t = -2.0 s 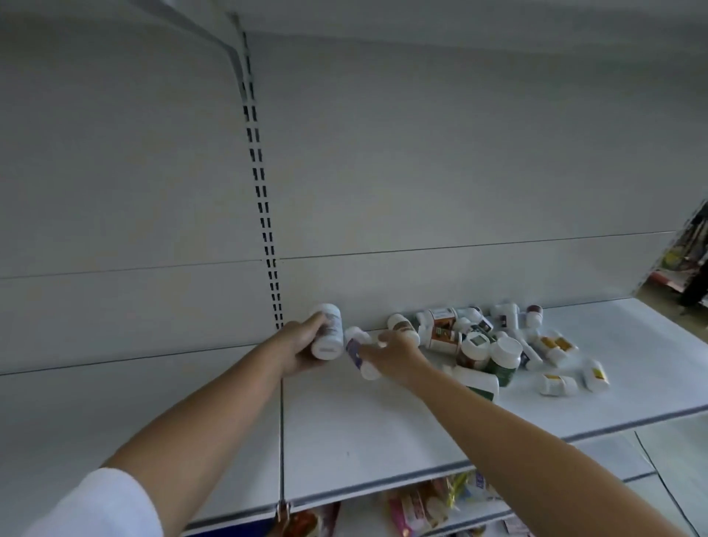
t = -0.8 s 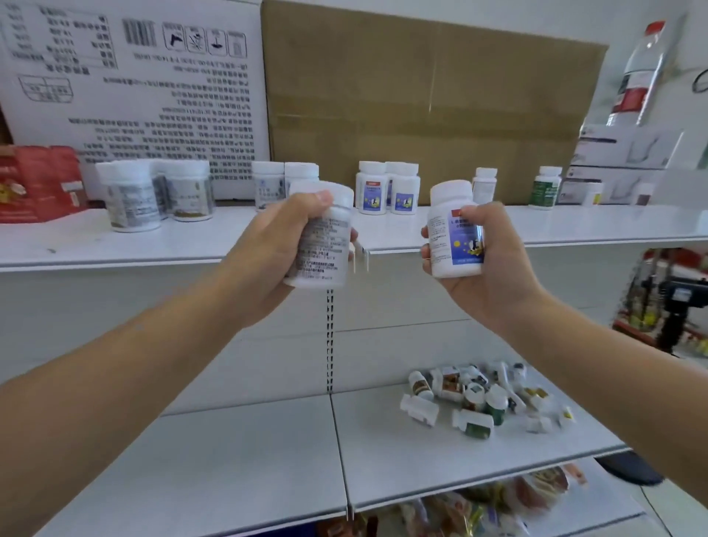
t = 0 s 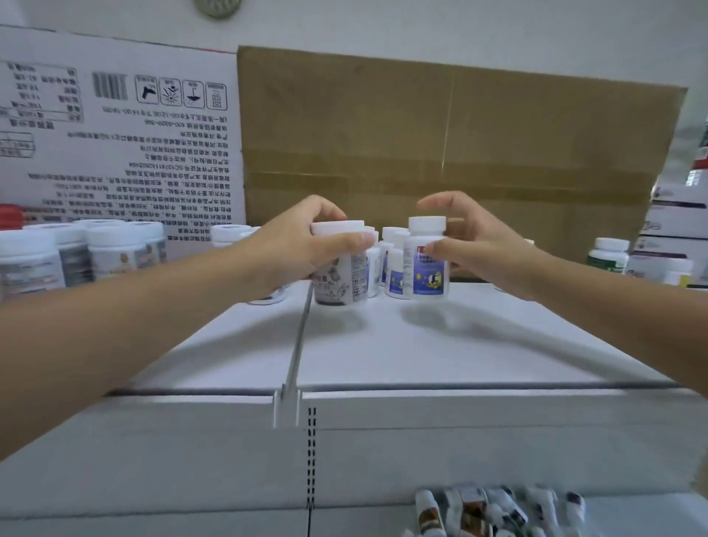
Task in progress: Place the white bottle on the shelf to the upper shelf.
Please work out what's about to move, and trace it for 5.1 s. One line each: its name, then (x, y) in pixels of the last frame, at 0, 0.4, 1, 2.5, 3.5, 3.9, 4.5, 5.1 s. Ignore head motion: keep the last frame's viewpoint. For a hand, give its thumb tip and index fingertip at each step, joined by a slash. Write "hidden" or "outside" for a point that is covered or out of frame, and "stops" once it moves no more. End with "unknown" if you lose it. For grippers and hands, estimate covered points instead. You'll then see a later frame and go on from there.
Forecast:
wide white jar with grey label: (340, 262) (335, 285) (304, 256) (211, 257) stops
white bottle with blue label: (426, 257) (423, 281) (414, 279) stops
left hand: (381, 239)/(352, 227) (336, 265)/(349, 244) (319, 242)/(317, 213) (213, 290)/(197, 278) outside outside/(398, 521) outside/(411, 533) (507, 513)/(505, 502)
right hand: (423, 253)/(416, 218) (425, 296)/(419, 240) (395, 284)/(384, 262) (257, 334)/(251, 314) outside outside outside (582, 519)/(545, 523)

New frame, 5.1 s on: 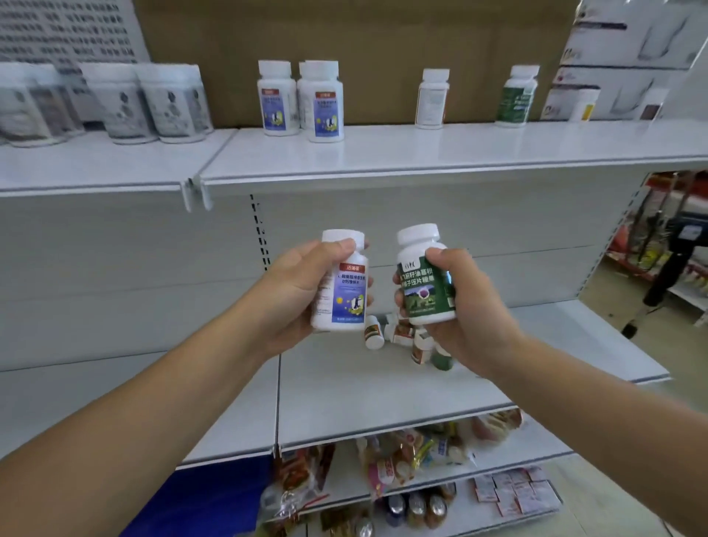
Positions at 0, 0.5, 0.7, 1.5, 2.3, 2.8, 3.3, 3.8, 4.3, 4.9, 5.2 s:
white bottle with blue label: (342, 281) (288, 62) (280, 54) (283, 103) hidden hidden hidden hidden hidden (281, 98) (281, 98)
white bottle with green label: (425, 275) (419, 75) (390, 65) (375, 110) (514, 96) (567, 88) (545, 101) stops
left hand: (360, 246)/(370, 251) (300, 13)/(317, 15) (290, 18)/(306, 26) (284, 108)/(270, 71) (466, 130)/(455, 122) (524, 126)/(510, 125) (520, 134)/(503, 134) (516, 131)/(496, 133) (518, 138)/(494, 134) (392, 342)/(376, 331) (376, 323)/(360, 328)
right hand: (419, 253)/(399, 263) (404, 59)/(390, 53) (371, 48)/(363, 41) (363, 102)/(356, 90) (502, 90)/(495, 75) (558, 84)/(556, 71) (542, 111)/(540, 87) (574, 101)/(575, 96) (625, 148)/(613, 137) (508, 354)/(498, 333) (434, 344)/(433, 319)

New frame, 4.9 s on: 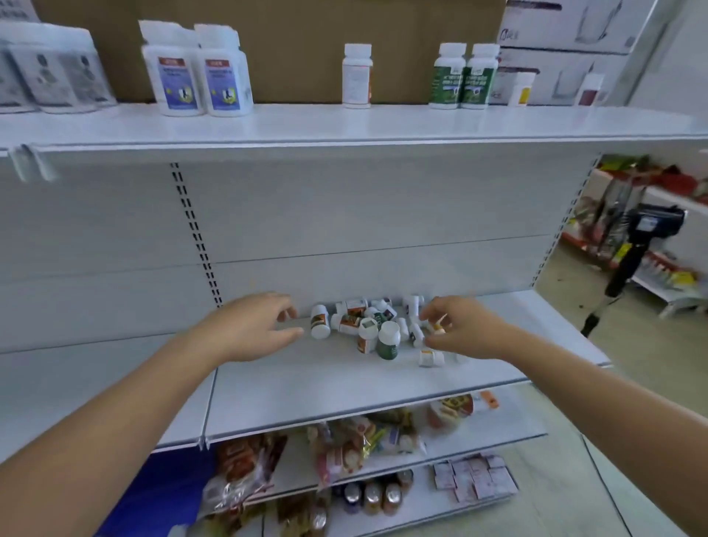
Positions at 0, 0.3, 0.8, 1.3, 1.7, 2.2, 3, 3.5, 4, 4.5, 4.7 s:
white bottle with orange label: (320, 321) (320, 321) (320, 323) (320, 271) (321, 16) (358, 21) (331, 72) stops
white bottle with orange label: (367, 335) (367, 335) (357, 321) (396, 252) (484, 6) (447, 22) (392, 78) (375, 76) (371, 80) stops
left hand: (305, 330)/(294, 319) (314, 312)/(299, 317) (328, 322)/(321, 330) (333, 242)/(341, 241) outside outside/(374, 4) (343, 60)/(329, 58) (326, 88)/(316, 68) (324, 104)/(306, 121) (326, 109)/(313, 108) (319, 131)/(309, 128)
right hand: (425, 341)/(421, 321) (371, 333)/(375, 308) (354, 327)/(363, 307) (386, 225)/(370, 242) outside (432, 19)/(427, 12) (385, 84)/(381, 59) (373, 93)/(372, 66) (375, 107)/(375, 89) (449, 111)/(438, 106) (492, 144)/(475, 139)

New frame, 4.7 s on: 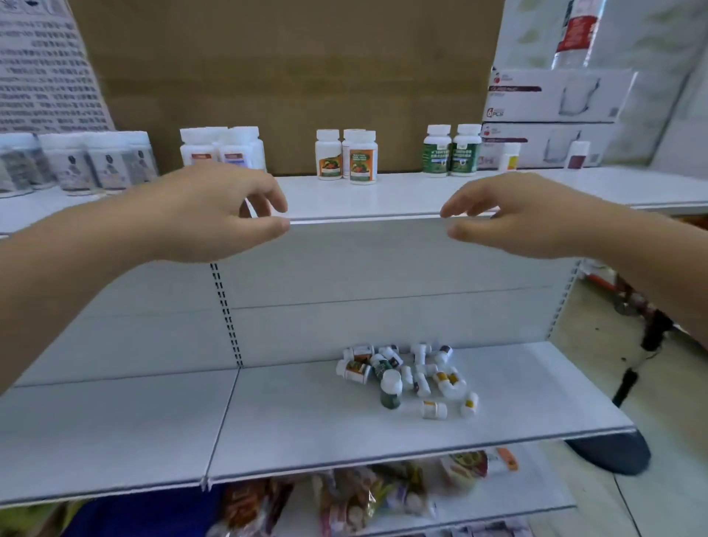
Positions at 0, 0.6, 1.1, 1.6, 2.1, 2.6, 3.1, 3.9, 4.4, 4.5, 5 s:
white bottle with orange label: (354, 371) (354, 371) (360, 375) (345, 352) (338, 231) (419, 109) (437, 141) (411, 142) (321, 148) (323, 158) (328, 158)
white bottle with green label: (391, 390) (391, 390) (389, 391) (413, 349) (450, 247) (529, 99) (487, 153) (481, 149) stops
left hand: (294, 221)/(290, 216) (323, 378)/(321, 367) (360, 357)/(344, 360) (357, 340)/(352, 338) (356, 187)/(365, 199) (444, 76)/(443, 82) (453, 123)/(447, 122) (423, 135)/(414, 122) (327, 143)/(322, 132) (331, 150)/(322, 139) (320, 172)/(318, 149)
right hand: (444, 225)/(435, 218) (415, 388)/(412, 367) (385, 397)/(386, 367) (401, 326)/(392, 333) (435, 214)/(421, 219) (516, 70)/(505, 73) (481, 149)/(485, 128) (446, 173)/(430, 141) (360, 199)/(347, 191) stops

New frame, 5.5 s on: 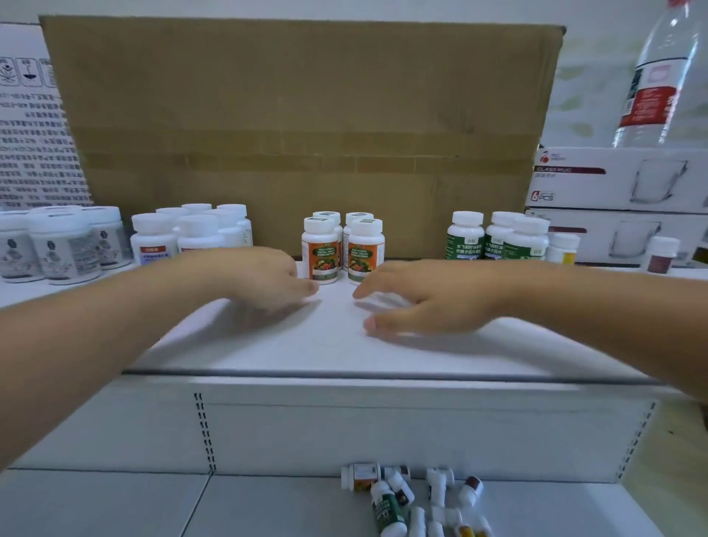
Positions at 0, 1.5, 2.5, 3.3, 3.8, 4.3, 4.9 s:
white bottle with orange label: (361, 477) (361, 477) (299, 498) (319, 260) (372, 262) (365, 263) (366, 254)
white bottle with green label: (387, 509) (387, 509) (393, 487) (509, 269) (475, 225) (456, 241) (502, 268)
left hand: (318, 281)/(285, 301) (337, 496)/(335, 474) (302, 491)/(308, 468) (347, 212)/(353, 228) (397, 239)/(379, 227) (384, 237)/(361, 199) (477, 321)/(465, 283)
right hand: (360, 317)/(349, 292) (398, 521)/(410, 502) (376, 520)/(368, 504) (484, 254)/(466, 245) (461, 215)/(444, 206) (441, 237)/(430, 220) (498, 288)/(495, 230)

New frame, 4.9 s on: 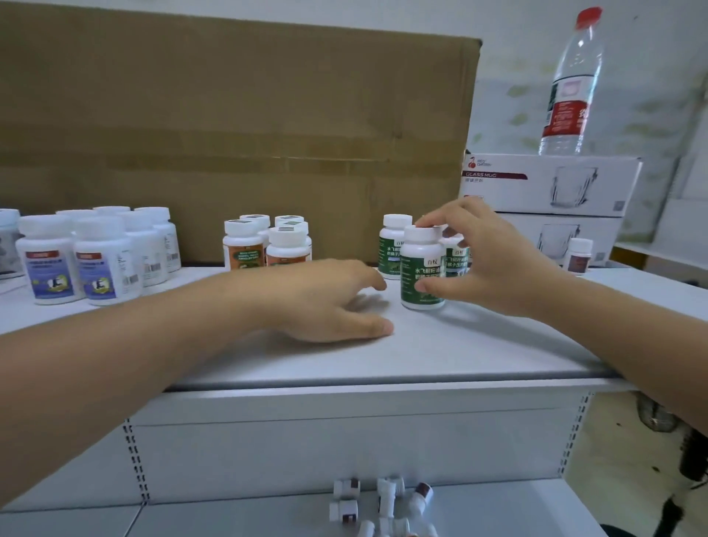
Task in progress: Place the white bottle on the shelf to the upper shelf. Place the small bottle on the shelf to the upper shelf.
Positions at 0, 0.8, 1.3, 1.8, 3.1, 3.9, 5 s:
white bottle with green label: (423, 268) (406, 257) (400, 261) (400, 261) (400, 261) (400, 261) hidden
small white bottle with yellow label: outside outside outside outside outside outside (532, 269)
small white bottle with yellow label: outside outside outside outside outside outside (549, 255)
left hand: (392, 322)/(388, 284) (393, 322)/(390, 308) (349, 305)/(347, 290) (136, 522)/(170, 466) outside outside (539, 266)/(524, 265)
right hand: (416, 287)/(414, 231) (401, 277)/(411, 226) (436, 321)/(421, 284) outside/(510, 473) outside outside (537, 254)/(532, 246)

